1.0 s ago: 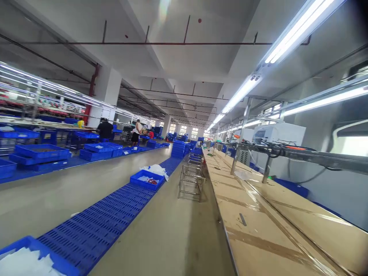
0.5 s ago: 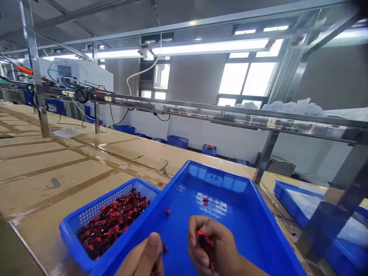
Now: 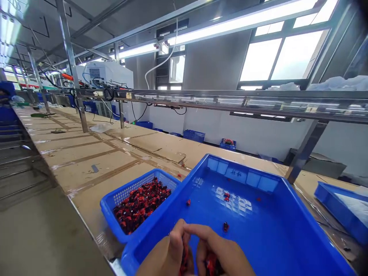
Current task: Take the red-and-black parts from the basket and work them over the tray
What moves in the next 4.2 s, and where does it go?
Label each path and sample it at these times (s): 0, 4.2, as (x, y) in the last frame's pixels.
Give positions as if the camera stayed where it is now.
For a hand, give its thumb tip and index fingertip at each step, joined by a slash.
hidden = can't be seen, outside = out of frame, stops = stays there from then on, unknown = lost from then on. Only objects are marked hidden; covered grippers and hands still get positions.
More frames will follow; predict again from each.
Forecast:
handful of red-and-black parts: (212, 264) (187, 259)
left hand: (181, 223)/(184, 249) (142, 220)/(192, 202)

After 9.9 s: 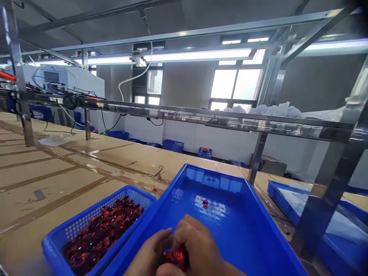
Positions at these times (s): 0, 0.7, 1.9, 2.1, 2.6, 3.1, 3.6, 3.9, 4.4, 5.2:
handful of red-and-black parts: (176, 258) outside (187, 259) (187, 255) (191, 255) (189, 249) (182, 235) (176, 249) (170, 266) hidden
small bunch of red-and-black parts: hidden outside (124, 219) (134, 262) hidden hidden hidden hidden (124, 272) hidden
left hand: (178, 230)/(170, 253) outside (132, 216)/(132, 215) (156, 239)/(157, 249) outside/(182, 267) (176, 260)/(183, 260) (160, 268)/(162, 257) (145, 247)/(149, 242) (156, 252)/(151, 253) (120, 222)/(116, 219)
right hand: outside/(176, 249) outside (161, 267)/(174, 247) (167, 257)/(174, 240) (180, 252)/(176, 229) (171, 265)/(173, 235) (176, 237)/(172, 230) (164, 258)/(168, 242) (162, 270)/(165, 235) (178, 234)/(164, 221)

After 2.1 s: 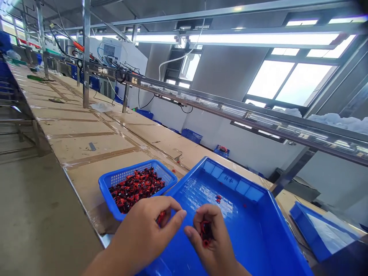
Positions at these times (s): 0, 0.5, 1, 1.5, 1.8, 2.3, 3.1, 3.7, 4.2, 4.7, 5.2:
handful of red-and-black parts: (206, 233) (207, 234) (205, 229) (196, 216) (191, 224) (193, 235) hidden hidden hidden hidden hidden
small bunch of red-and-black parts: (162, 219) hidden hidden hidden hidden (153, 222) hidden hidden hidden (183, 223) (182, 227)
left hand: (182, 210)/(180, 217) (200, 249)/(202, 239) (195, 233)/(202, 235) (192, 233)/(192, 225) (174, 212)/(176, 210) (179, 219)/(173, 218) (150, 185)/(145, 182) (186, 229)/(191, 225) (166, 178)/(162, 178) (172, 180)/(196, 197) (182, 185)/(201, 212)
right hand: (188, 227)/(195, 216) (196, 228)/(198, 209) (188, 234)/(192, 213) (192, 215)/(188, 208) (180, 226)/(184, 216) (185, 235)/(192, 209) (196, 214)/(187, 198) (187, 232)/(189, 203) (184, 226)/(181, 208) (181, 228)/(181, 214) (183, 232)/(180, 219)

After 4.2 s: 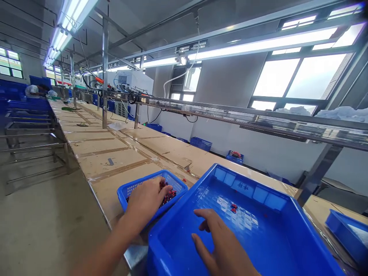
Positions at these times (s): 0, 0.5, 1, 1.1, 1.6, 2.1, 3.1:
small bunch of red-and-black parts: hidden (195, 231) (194, 234) (195, 235) (198, 242) (206, 230) hidden
left hand: (176, 187)/(173, 187) (181, 186)/(207, 205) (190, 192)/(213, 221) (191, 191)/(213, 224) (196, 195)/(212, 232) (193, 233)/(200, 205) unknown
right hand: (197, 236)/(193, 216) (194, 236)/(192, 222) (196, 240)/(191, 226) (194, 246)/(189, 231) (196, 253)/(197, 241) (206, 249)/(207, 228) (222, 201)/(221, 193)

